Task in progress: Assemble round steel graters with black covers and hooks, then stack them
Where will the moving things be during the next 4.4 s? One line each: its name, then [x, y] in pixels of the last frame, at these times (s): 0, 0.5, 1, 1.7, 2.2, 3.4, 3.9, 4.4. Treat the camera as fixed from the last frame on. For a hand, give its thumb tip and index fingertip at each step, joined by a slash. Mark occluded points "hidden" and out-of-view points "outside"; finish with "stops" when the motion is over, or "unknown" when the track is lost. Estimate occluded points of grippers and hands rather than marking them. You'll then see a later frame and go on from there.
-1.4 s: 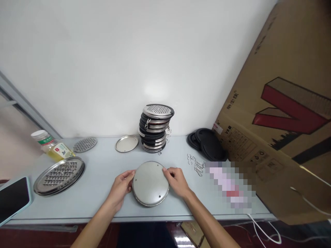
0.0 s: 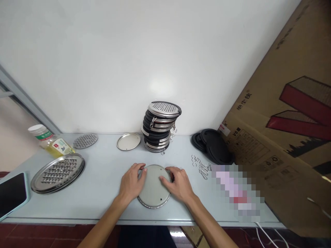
plain round steel tray: [154, 185] [155, 185] [155, 185] [147, 167] [115, 162] [108, 163] stops
left hand: [145, 170]/[145, 165] [152, 211]/[151, 169] [153, 210]/[151, 171] [140, 174]/[141, 166] [105, 159]/[107, 162] [63, 184]/[62, 181] unknown
right hand: [162, 177]/[164, 171] [163, 174]/[164, 174] [163, 174]/[164, 174] [170, 168]/[166, 178] [169, 168]/[165, 179] [170, 177]/[165, 176] [170, 177]/[165, 176] [168, 171]/[166, 168]

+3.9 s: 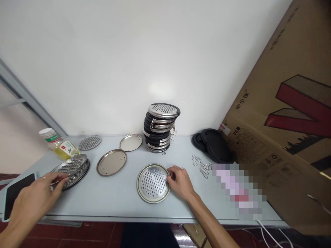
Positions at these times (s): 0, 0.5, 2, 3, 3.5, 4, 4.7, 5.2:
round perforated steel grater lid: hidden hidden [155, 181] [156, 183] [155, 184] [157, 186] [156, 187] [155, 189]
round black cover: [218, 146] [218, 146] [218, 146] [218, 146] [218, 146] [218, 146] [216, 142] [208, 144]
right hand: [171, 176]/[167, 175] [169, 170]/[167, 167] [167, 172]/[171, 178] [162, 181]/[162, 166] [162, 181]/[162, 167] [182, 180]/[183, 168] [213, 154]/[213, 151] [210, 158]/[206, 152]

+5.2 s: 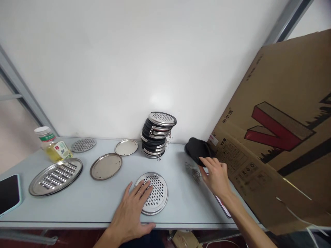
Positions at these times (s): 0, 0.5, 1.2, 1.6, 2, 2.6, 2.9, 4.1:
round perforated steel grater lid: [151, 192] [132, 213] [138, 202] [146, 199] [153, 194] [155, 192] [156, 192] hidden
round black cover: [200, 152] [166, 187] [160, 190] [160, 192] [159, 194] [161, 193] [161, 193] [151, 189]
left hand: [149, 225]/[154, 187] [115, 228]/[135, 206] [120, 214]/[134, 194] [140, 222]/[141, 185] [149, 183]/[147, 170] [154, 183]/[154, 170] [155, 183]/[155, 171] [139, 187]/[138, 174]
right hand: [201, 165]/[198, 159] [189, 201]/[176, 197] [168, 191]/[166, 176] [167, 187]/[166, 178] [162, 179]/[159, 172] [167, 179]/[161, 172] [167, 177]/[161, 171] [162, 187]/[162, 182]

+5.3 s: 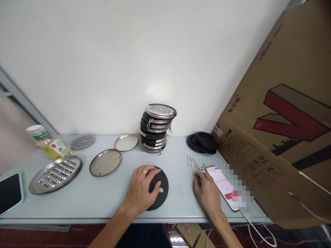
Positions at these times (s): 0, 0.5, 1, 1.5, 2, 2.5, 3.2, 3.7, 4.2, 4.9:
small wire clip: hidden hidden hidden [171, 183] [157, 185] [159, 183] [159, 191] [160, 196] [162, 196] [163, 204]
small metal S-hook: hidden hidden hidden [160, 187] [154, 189] [156, 190] [158, 192] [159, 196] [160, 199] [162, 206]
left hand: [157, 181]/[160, 171] [191, 167]/[191, 166] [180, 173]/[181, 174] [157, 187]/[159, 191] [154, 189]/[153, 194] [152, 195]/[155, 198] [153, 194]/[156, 196] [156, 195]/[157, 201] [159, 195]/[159, 203] [159, 205]/[160, 211]
right hand: [197, 177]/[195, 175] [196, 177]/[193, 179] [193, 178]/[192, 182] [174, 179]/[172, 186] [157, 179]/[157, 185] [158, 180]/[161, 186] [159, 190]/[157, 192] [161, 192]/[161, 199] [163, 193]/[163, 195] [165, 199]/[169, 203]

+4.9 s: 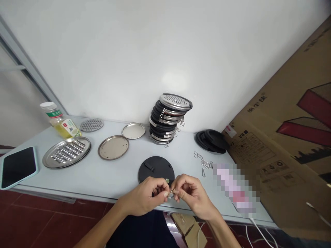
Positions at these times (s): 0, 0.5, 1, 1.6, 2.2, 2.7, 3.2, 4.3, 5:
small wire clip: [172, 194] [173, 196] [171, 187] [170, 181] [167, 185] [163, 189] [161, 187] [160, 188] [148, 170]
small metal S-hook: [170, 195] [171, 197] [169, 185] [167, 181] [165, 184] [161, 188] [159, 188] [157, 190] [145, 171]
left hand: [168, 194]/[167, 199] [169, 195]/[168, 200] [168, 181]/[169, 186] [167, 184]/[167, 187] [163, 187]/[165, 191] [160, 189]/[159, 196] [157, 191]/[158, 199] [154, 193]/[156, 192] [143, 171]/[145, 172]
right hand: [174, 189]/[177, 193] [175, 190]/[178, 196] [171, 182]/[174, 185] [173, 183]/[172, 187] [170, 187]/[169, 193] [166, 189]/[167, 195] [163, 186]/[166, 190] [164, 182]/[166, 187] [153, 169]/[151, 169]

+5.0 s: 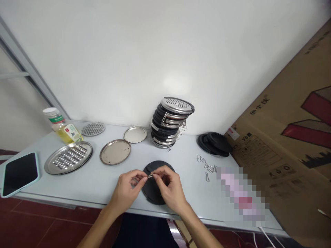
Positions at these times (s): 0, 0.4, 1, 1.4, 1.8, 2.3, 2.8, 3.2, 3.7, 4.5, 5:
small wire clip: [151, 176] [147, 167] [149, 166] [148, 167] [149, 166] [148, 167] [148, 169] [148, 170] [149, 173] [154, 175] [152, 170]
left hand: [146, 177]/[148, 178] [145, 170]/[148, 165] [145, 172]/[149, 167] [146, 172]/[150, 167] [146, 171]/[148, 166] [146, 172]/[149, 167] [146, 174]/[149, 174] [147, 177]/[148, 173] [148, 175]/[150, 174] [150, 178]/[154, 172] [151, 172]/[152, 172]
right hand: [156, 174]/[154, 175] [155, 181]/[154, 168] [149, 161]/[149, 164] [149, 162]/[150, 168] [149, 161]/[150, 168] [149, 162]/[148, 169] [148, 164]/[147, 170] [148, 165]/[148, 171] [149, 166]/[149, 169] [156, 169]/[154, 173] [153, 170]/[149, 170]

